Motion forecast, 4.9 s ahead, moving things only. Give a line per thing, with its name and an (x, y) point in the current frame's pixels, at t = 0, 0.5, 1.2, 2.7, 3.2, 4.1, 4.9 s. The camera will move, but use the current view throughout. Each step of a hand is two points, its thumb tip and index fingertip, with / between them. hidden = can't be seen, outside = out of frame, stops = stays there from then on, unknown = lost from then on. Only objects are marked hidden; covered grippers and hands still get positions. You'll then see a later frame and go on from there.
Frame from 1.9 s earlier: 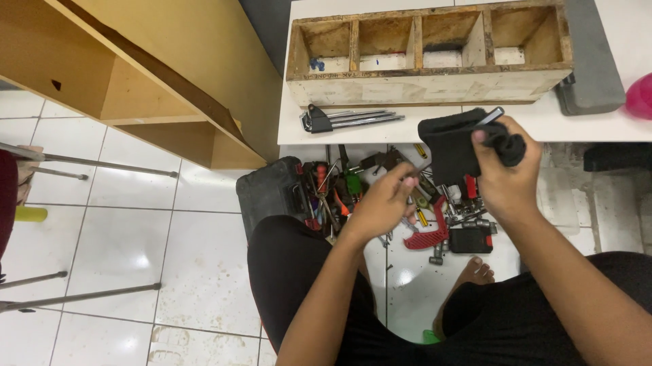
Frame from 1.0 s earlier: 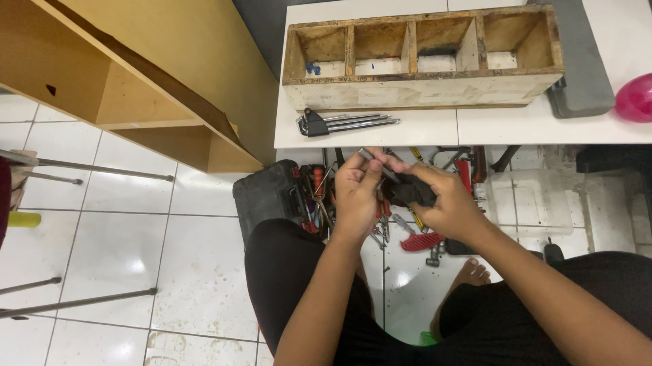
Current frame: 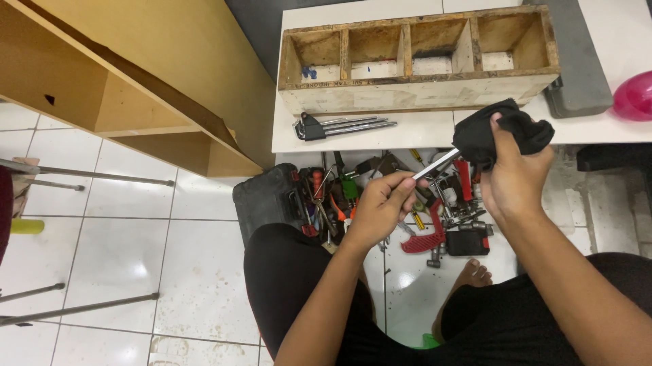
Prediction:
black cloth: (497, 134) (440, 159) (438, 167) (407, 206) (403, 199) (412, 197) (418, 196)
large silver L-shaped hex key: (442, 161) (466, 147) (451, 135) (378, 182) (383, 179) (382, 178) (386, 175)
left hand: (412, 180)/(428, 186) (428, 186)/(441, 192) (395, 188)/(404, 178) (358, 153)/(376, 153) (372, 157)/(389, 159) (365, 157)/(380, 150) (366, 152)/(382, 153)
right hand: (496, 117)/(512, 117) (440, 152)/(442, 150) (437, 155)/(428, 162) (407, 213)/(395, 212) (402, 203)/(390, 198) (420, 200)/(402, 193) (422, 198)/(406, 191)

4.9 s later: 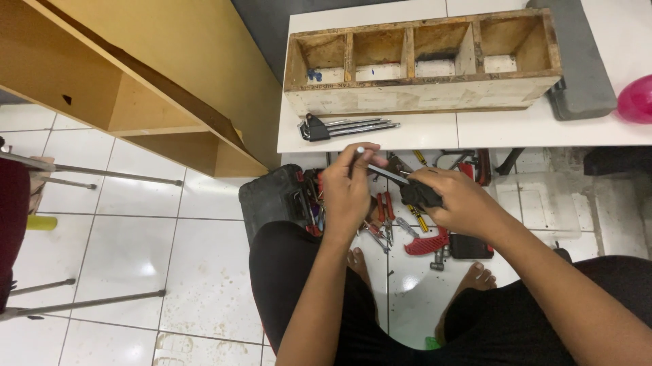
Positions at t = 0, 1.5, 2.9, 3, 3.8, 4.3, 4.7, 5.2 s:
black cloth: (420, 194) (419, 201) hidden hidden (401, 239) (406, 234) (423, 191) (417, 171)
large silver L-shaped hex key: (388, 174) (313, 64) (309, 58) stops
left hand: (367, 149)/(383, 150) (293, 27)/(294, 20) (455, 192)/(439, 223) (450, 205)/(441, 223) (381, 180)/(382, 175) (388, 186)/(390, 187) (402, 188)/(406, 191) (409, 190)/(410, 200)
right hand: (424, 196)/(408, 189) (426, 206)/(406, 200) (423, 197)/(427, 193) (417, 211)/(425, 204) (397, 237)/(402, 240) (402, 229)/(407, 234) (435, 179)/(428, 179) (413, 155)/(412, 164)

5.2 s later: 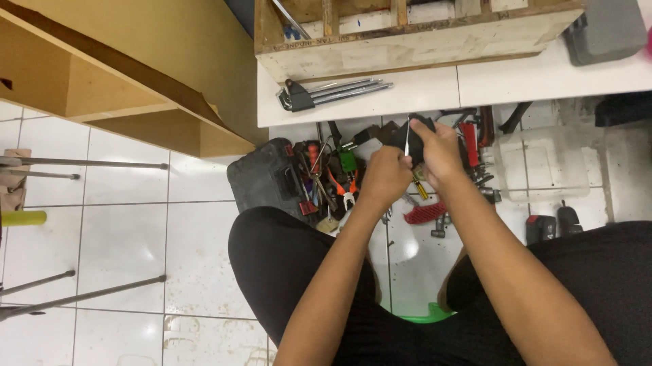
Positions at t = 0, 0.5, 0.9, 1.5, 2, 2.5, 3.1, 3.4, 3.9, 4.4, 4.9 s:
black cloth: (416, 137) (439, 123) (434, 126) (444, 143) (414, 172) (410, 174) (408, 163) (413, 161) (420, 168) (411, 163) (413, 162)
small silver combination wrench: (407, 140) (434, 140) (428, 138) (424, 126) (387, 150) (376, 148) (387, 143) (397, 136) (392, 118) (375, 124) (387, 144)
left hand: (408, 160)/(409, 170) (427, 168)/(429, 170) (427, 168)/(429, 179) (398, 132)/(405, 118) (382, 125)/(385, 126) (369, 123)/(373, 123) (390, 122)/(393, 123) (402, 128)/(404, 128) (407, 125)/(417, 122) (399, 125)/(392, 126) (395, 125)/(400, 125)
right hand: (411, 120)/(410, 131) (439, 112)/(433, 113) (433, 118)/(428, 120) (433, 134)/(429, 137) (400, 172)/(399, 172) (395, 177)/(395, 180) (395, 157)/(392, 162) (401, 158)/(396, 163) (406, 154)/(404, 155) (395, 169)/(396, 166) (393, 166)/(396, 166)

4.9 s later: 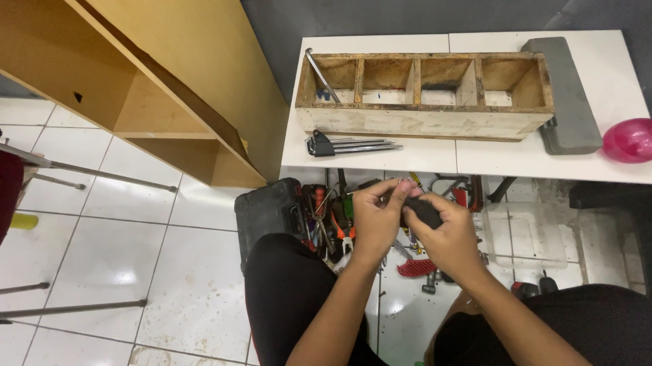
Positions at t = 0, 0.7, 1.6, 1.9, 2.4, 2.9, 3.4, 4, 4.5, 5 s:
black cloth: (421, 212) (402, 226) (407, 217) (412, 228) (401, 232) (399, 236) (397, 239) (394, 242) (393, 244) (405, 266)
large silver L-shaped hex key: (322, 76) (322, 76) (322, 76) (322, 76) (322, 76) (322, 76) (322, 76) (323, 77) (325, 81) (329, 88)
small silver combination wrench: (400, 194) (384, 192) (380, 186) (327, 99) (319, 83) (311, 72) hidden hidden hidden hidden
left hand: (409, 179)/(413, 180) (376, 169)/(381, 167) (373, 160)/(378, 163) (311, 69)/(317, 65) (309, 62)/(313, 61) (310, 63)/(309, 57) (317, 57)/(304, 40) (308, 57)/(318, 42) (299, 66)/(311, 42) (455, 144)/(477, 153)
right hand: (403, 213)/(406, 214) (388, 223)/(386, 221) (398, 221)/(396, 214) (400, 233)/(400, 233) (387, 240)/(388, 238) (386, 244)/(386, 244) (384, 246)/(385, 245) (382, 249)/(382, 246) (380, 247)/(380, 245) (405, 276)/(412, 276)

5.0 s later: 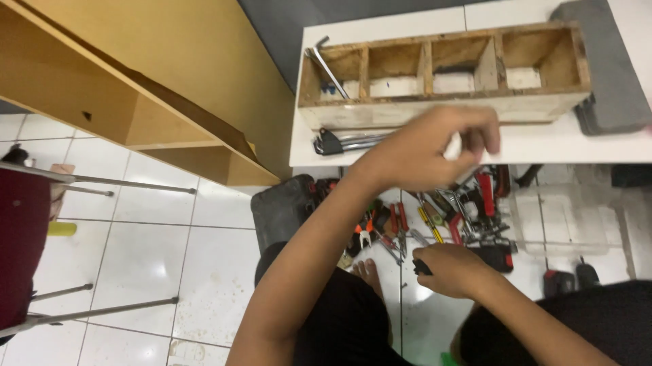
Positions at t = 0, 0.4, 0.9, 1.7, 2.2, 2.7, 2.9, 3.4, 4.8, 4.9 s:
black cloth: (422, 267) (473, 276) (429, 245) (445, 239) (456, 236) (447, 260) (441, 255) (452, 244) (454, 249) (456, 253)
chrome Y-shaped socket wrench: (454, 194) (454, 194) (454, 194) (445, 198) (429, 221) (419, 245) (413, 241) (419, 231) (429, 228) (425, 228)
left hand: (468, 147)/(493, 157) (463, 222)/(459, 227) (429, 203)/(432, 186) (422, 196)/(426, 195) (402, 219)/(399, 217) (405, 256)/(403, 264) (422, 224)/(421, 244) (429, 213)/(426, 229) (437, 211)/(446, 209) (434, 213)/(445, 213)
right hand: (422, 278)/(430, 278) (437, 279)/(430, 274) (433, 250)/(429, 248) (443, 261)/(439, 255) (443, 238)/(454, 233) (443, 271)/(436, 264) (441, 267)/(439, 262) (441, 250)/(442, 231) (444, 244)/(438, 227) (449, 256)/(441, 237)

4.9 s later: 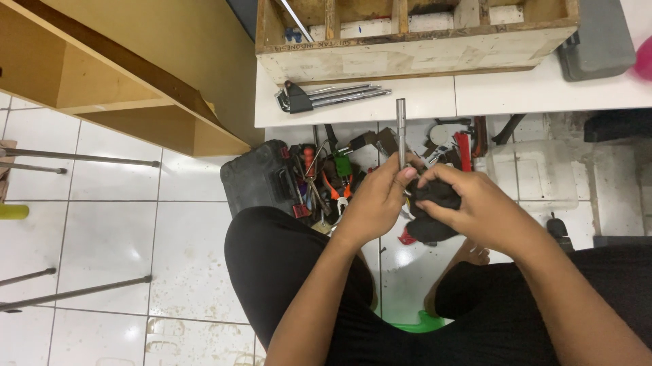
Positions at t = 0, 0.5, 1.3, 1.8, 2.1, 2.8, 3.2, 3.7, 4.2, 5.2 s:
black cloth: (434, 209) (428, 210) (457, 216) (427, 191) (428, 188) (435, 169) (438, 172) (437, 197) (429, 188) (441, 151)
chrome Y-shaped socket wrench: (402, 185) (398, 187) (397, 192) (416, 199) (422, 205) (426, 216) (427, 217) (403, 191) (397, 185) (372, 159)
left hand: (411, 166)/(423, 168) (406, 167)/(420, 171) (407, 171)/(405, 196) (412, 206)/(412, 216) (430, 212)/(420, 228) (427, 220)/(423, 229) (418, 224)/(421, 231) (406, 182)/(407, 202) (399, 173)/(402, 194) (370, 146)/(382, 166)
right hand: (427, 213)/(419, 194) (419, 209)/(413, 191) (450, 203)/(437, 189) (416, 193)/(418, 159) (417, 187)/(426, 164) (433, 152)/(443, 136) (432, 159)/(442, 135) (428, 206)/(416, 179) (434, 204)/(419, 175) (470, 142)/(468, 129)

